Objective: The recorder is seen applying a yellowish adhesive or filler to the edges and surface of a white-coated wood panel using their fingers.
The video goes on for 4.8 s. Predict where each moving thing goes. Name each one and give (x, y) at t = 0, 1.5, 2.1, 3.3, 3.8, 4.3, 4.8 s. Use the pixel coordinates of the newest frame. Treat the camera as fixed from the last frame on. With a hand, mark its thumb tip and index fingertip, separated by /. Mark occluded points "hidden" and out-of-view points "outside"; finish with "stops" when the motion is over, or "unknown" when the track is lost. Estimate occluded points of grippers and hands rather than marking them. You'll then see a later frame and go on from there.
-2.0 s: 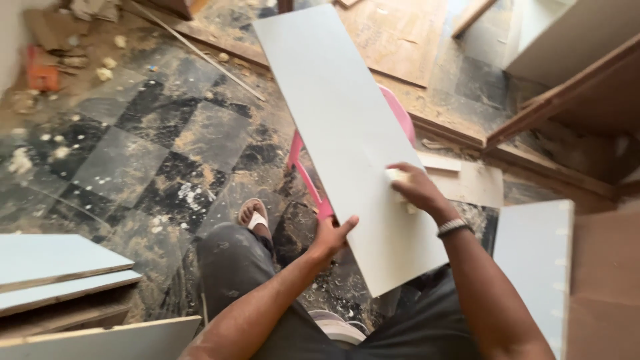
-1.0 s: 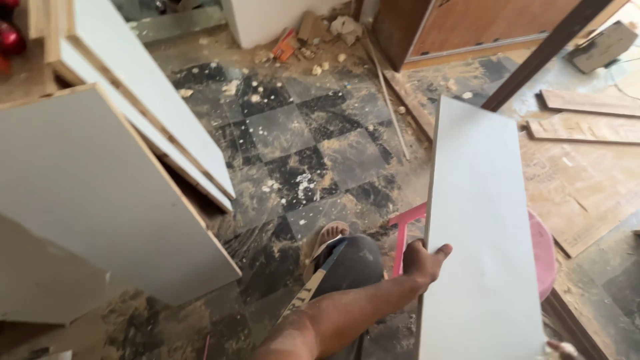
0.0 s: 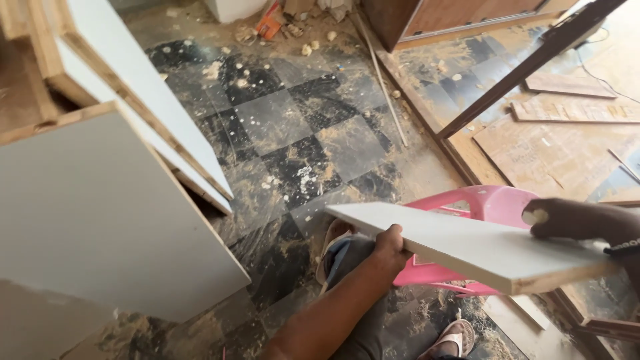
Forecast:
plain white laminated panel: (465, 245) (430, 197) (170, 236) (128, 180) (137, 192) (204, 240) (204, 240)
crumpled wad of masking tape: (535, 216) hidden (255, 220) hidden hidden hidden outside
left hand: (399, 225)/(405, 227) (332, 287)/(330, 257) outside outside (38, 246)/(33, 248) (141, 242)/(137, 240) outside

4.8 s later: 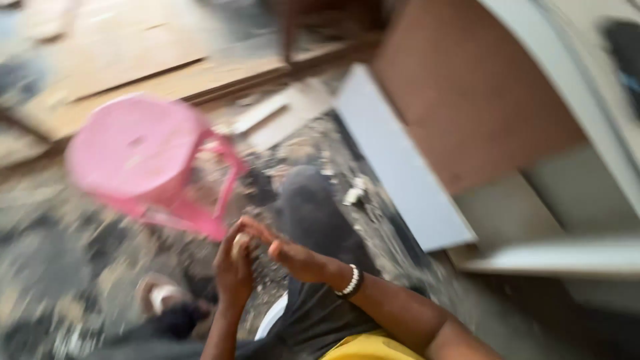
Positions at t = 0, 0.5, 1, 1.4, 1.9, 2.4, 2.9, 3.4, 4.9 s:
white panel with tape strips: (400, 165) (400, 165) (418, 158) (411, 161) (404, 153) (386, 157) (368, 196) (155, 110) (145, 151)
crumpled wad of masking tape: (240, 245) (255, 249) (247, 233) (251, 238) (250, 238) (254, 250) (254, 238) (194, 212) (177, 210)
left hand: (242, 239)/(237, 222) (262, 236)/(265, 238) (259, 225)/(257, 225) (263, 232)/(262, 227) (262, 231)/(259, 229) (265, 242)/(261, 240) (262, 231)/(260, 225) (202, 202)/(207, 194) (162, 200)/(172, 204)
right hand: (282, 246)/(253, 213) (435, 211)/(441, 211) (435, 235)/(467, 231) (436, 240)/(459, 236) (423, 212)/(438, 206) (403, 199)/(406, 193) (417, 237)/(422, 231) (286, 154)/(280, 133) (174, 172)/(178, 169)

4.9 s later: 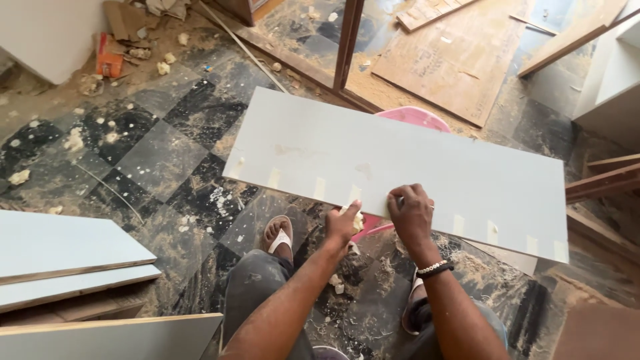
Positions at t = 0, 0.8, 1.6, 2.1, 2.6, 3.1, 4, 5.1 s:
white panel with tape strips: (400, 172) (388, 174) (363, 162) (372, 166) (369, 164) (376, 165) (400, 172) (398, 166)
left hand: (358, 203)/(358, 211) (361, 204)/(366, 214) (368, 218)/(364, 219) (371, 218)/(364, 217) (374, 222)/(367, 223) (351, 203)/(349, 221) (370, 205)/(369, 219) (358, 214)/(356, 214)
right hand: (390, 196)/(394, 196) (386, 218)/(385, 220) (380, 227)/(372, 234) (371, 218)/(364, 218) (373, 221)/(368, 224) (373, 223)/(370, 230) (376, 292)/(377, 293) (351, 204)/(360, 184)

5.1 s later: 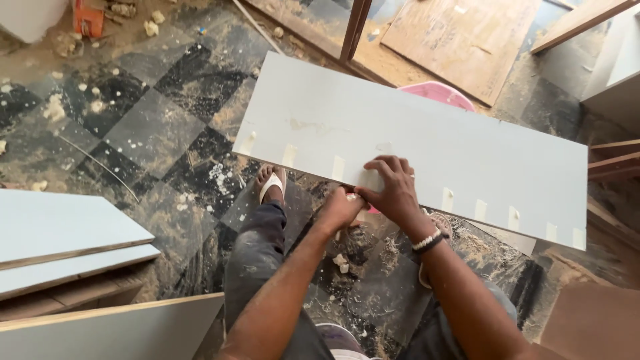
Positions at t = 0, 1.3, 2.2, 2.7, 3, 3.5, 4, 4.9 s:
crumpled wad of masking tape: (353, 198) hidden (360, 179) (356, 181) (341, 182) (352, 199) (360, 206) (361, 222)
left hand: (366, 199)/(363, 197) (375, 197)/(371, 191) (357, 165)/(352, 171) (349, 166)/(334, 171) (336, 168)/(333, 174) (342, 182)/(340, 187) (355, 190)/(354, 200) (363, 207)/(361, 211)
right hand: (360, 188)/(371, 167) (358, 191)/(376, 181) (392, 163)/(395, 160) (392, 178)/(392, 179) (378, 172)/(379, 170) (385, 217)/(383, 220) (390, 205)/(382, 214) (375, 235)/(376, 239)

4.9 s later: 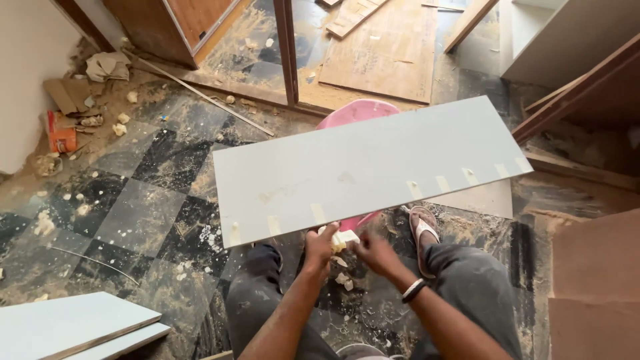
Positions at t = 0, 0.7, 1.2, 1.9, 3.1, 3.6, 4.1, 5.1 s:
white panel with tape strips: (365, 168) (379, 172) (403, 176) (395, 166) (372, 174) (372, 173) (373, 167) (376, 164)
crumpled wad of masking tape: (339, 240) (318, 249) (297, 258) (337, 275) (351, 265) (352, 267) (353, 259) (352, 256)
left hand: (336, 226)/(337, 230) (310, 235)/(314, 231) (284, 241)/(294, 240) (319, 258)/(325, 263) (344, 250)/(349, 254) (345, 251)/(349, 253) (341, 242)/(349, 242) (342, 234)/(352, 241)
right hand: (357, 248)/(360, 251) (409, 232)/(409, 220) (439, 206)/(445, 201) (427, 199)/(448, 182) (352, 217)/(355, 213) (354, 217)/(360, 219) (395, 222)/(383, 230) (359, 239)/(360, 238)

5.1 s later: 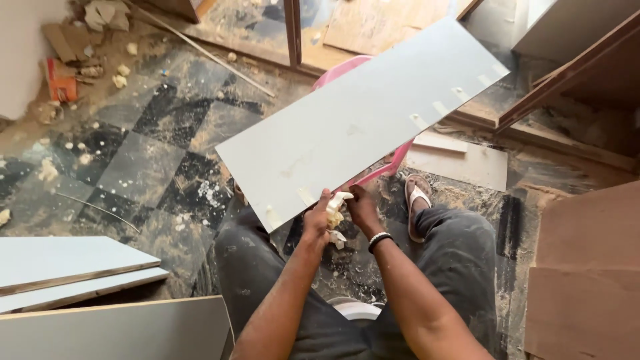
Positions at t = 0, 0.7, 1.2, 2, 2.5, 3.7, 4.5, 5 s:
white panel with tape strips: (365, 122) (362, 120) (359, 118) (356, 116) (361, 118) (344, 111) (348, 116) (361, 119)
crumpled wad of masking tape: (335, 212) (351, 219) (217, 193) (243, 183) (238, 181) (290, 188) (227, 180) (242, 178)
left hand: (327, 190)/(336, 198) (351, 207)/(349, 192) (224, 174)/(219, 178) (261, 181)/(222, 167) (253, 181)/(226, 168) (302, 195)/(303, 164) (220, 165)/(218, 164) (243, 166)/(237, 167)
right hand: (345, 198)/(345, 197) (350, 215)/(346, 208) (321, 196)/(323, 183) (309, 190)/(312, 191) (335, 206)/(333, 207) (314, 197)/(311, 179) (278, 213)/(281, 214) (288, 230)/(297, 237)

